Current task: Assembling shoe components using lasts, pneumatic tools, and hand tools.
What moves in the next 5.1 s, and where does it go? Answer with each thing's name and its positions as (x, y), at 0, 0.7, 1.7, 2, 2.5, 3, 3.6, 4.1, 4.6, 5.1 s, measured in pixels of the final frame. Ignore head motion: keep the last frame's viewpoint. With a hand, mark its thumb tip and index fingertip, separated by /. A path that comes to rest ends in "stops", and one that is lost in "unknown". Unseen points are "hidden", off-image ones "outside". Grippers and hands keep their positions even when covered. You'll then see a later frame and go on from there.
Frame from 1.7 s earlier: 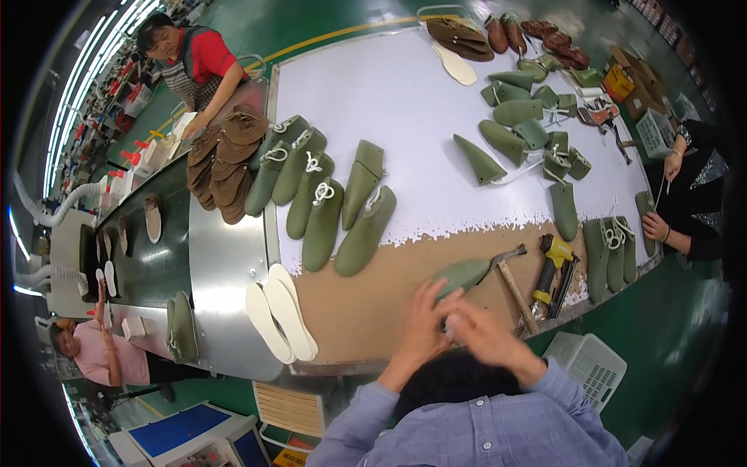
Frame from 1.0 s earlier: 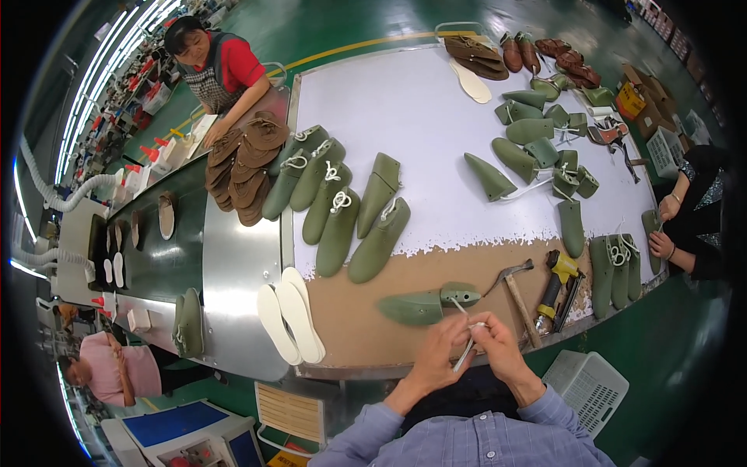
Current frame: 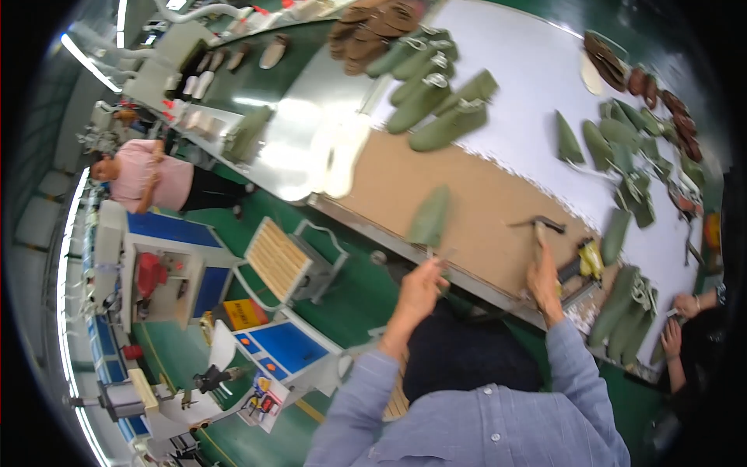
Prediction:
green shoe last with cord: (430, 218) (425, 229) (428, 228) (428, 228) (426, 228) (427, 228) (508, 218) (495, 144) (492, 143) (460, 184)
wooden-handled hammer: (540, 243) (476, 272) (449, 288) (454, 295) (447, 285) (554, 197) stops
left hand: (434, 269)/(441, 260) (438, 277)/(434, 278) (439, 279)/(438, 281) (440, 279)/(437, 282) (440, 278)/(438, 279) (440, 278)/(442, 277) (480, 269)/(469, 222) (472, 190)/(466, 151) (474, 333)/(475, 336) (474, 227)/(485, 207)
right hand: (535, 266)/(541, 239) (482, 299)/(484, 273) (477, 305)/(468, 283) (477, 309)/(471, 286) (479, 300)/(472, 280) (514, 267)/(514, 256) (561, 199)/(539, 204) (581, 163)/(559, 161) (546, 157)/(526, 162) (518, 204)/(509, 202)

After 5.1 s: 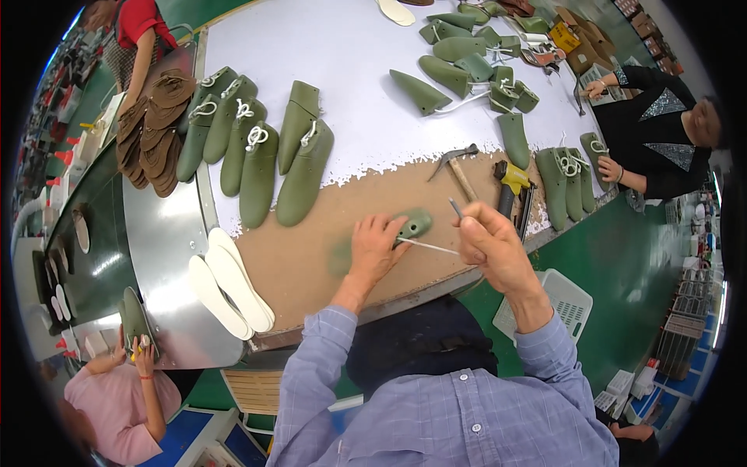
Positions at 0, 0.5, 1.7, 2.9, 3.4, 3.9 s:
green shoe last with cord: (383, 238) (372, 249) (358, 244) (302, 194) stops
wooden-handled hammer: (461, 179) (461, 179) (439, 218) (451, 208) stops
green shoe last with cord: (514, 138) (514, 138) (514, 138) (512, 132) (474, 150) (426, 162)
left hand: (406, 243)/(403, 220) (395, 250)/(383, 232) (379, 244)/(362, 229) (304, 199)/(288, 189) (300, 203)/(280, 188) (389, 235)/(356, 186)
right hand: (465, 226)/(451, 227) (407, 243)/(405, 238) (452, 260)/(443, 234) (501, 145)/(505, 137) (463, 129)/(465, 125) (426, 165)/(433, 180)

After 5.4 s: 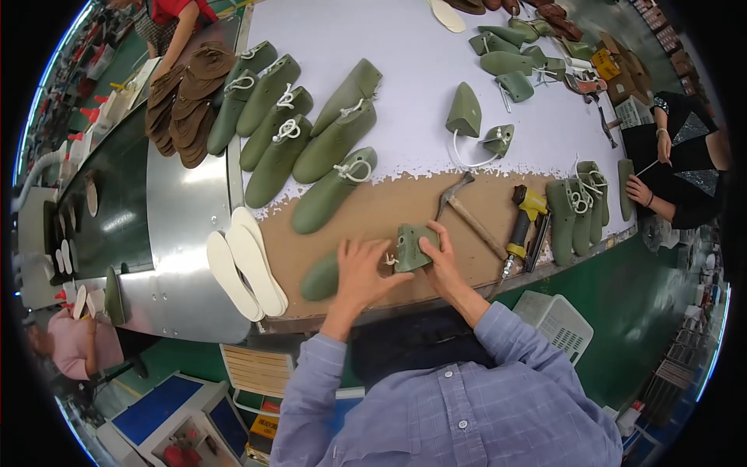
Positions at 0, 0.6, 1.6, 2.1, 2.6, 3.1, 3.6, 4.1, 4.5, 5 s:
wooden-handled hammer: (467, 215) (467, 215) (467, 215) (467, 215) (467, 215) (467, 215) (467, 215) (471, 207) (485, 221) (449, 227)
green shoe last with cord: (364, 266) (344, 267) (361, 256) (353, 263) (360, 258) (358, 257) (354, 259) (365, 254) stops
left hand: (392, 272)/(372, 234) (393, 261)/(392, 253) (387, 261)/(377, 241) (380, 265)/(373, 245) (385, 263)/(376, 245) (386, 264)/(378, 244) (382, 263)/(375, 242) (385, 258)/(372, 240) stops
right hand: (425, 238)/(429, 224) (400, 259)/(391, 255) (398, 252)/(396, 248) (385, 254)/(384, 246) (392, 254)/(390, 249) (397, 254)/(395, 251) (388, 245)/(389, 227) (478, 239)/(476, 213) (466, 257)/(474, 229) (462, 248)/(463, 229)

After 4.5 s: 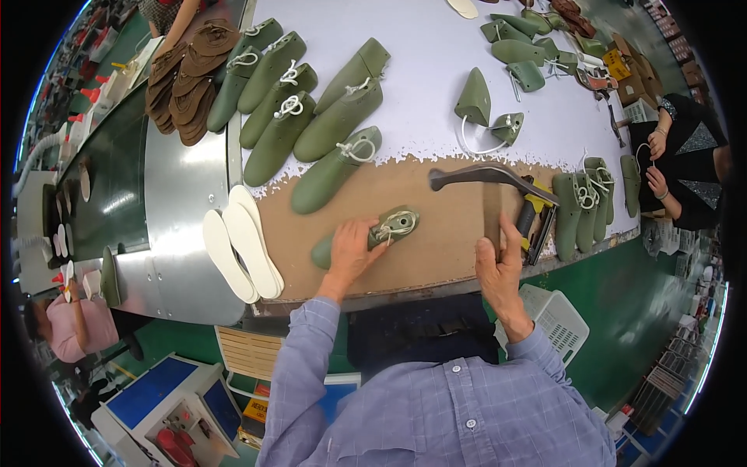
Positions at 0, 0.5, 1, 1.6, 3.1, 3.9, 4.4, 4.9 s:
wooden-handled hammer: (491, 210) (457, 211) (512, 178) hidden (505, 189) stops
green shoe last with cord: (366, 236) (367, 233) (340, 208) (338, 197) (329, 195) stops
green shoe last with cord: (474, 99) (474, 99) (474, 99) (482, 108) (397, 239) (406, 282) (429, 294) (449, 234)
left hand: (384, 243)/(373, 222) (384, 241)/(373, 220) (366, 200)/(348, 182) (373, 191)/(349, 172) (381, 255)/(375, 239) (385, 246)/(380, 227) (395, 246)/(387, 229) (405, 235)/(392, 218)
right hand: (471, 246)/(479, 217) (466, 237)/(467, 217) (522, 191)/(526, 179) (469, 120)/(471, 125) (399, 230)/(411, 209) (390, 238)/(389, 239) (406, 278)/(409, 279) (469, 243)/(454, 250)

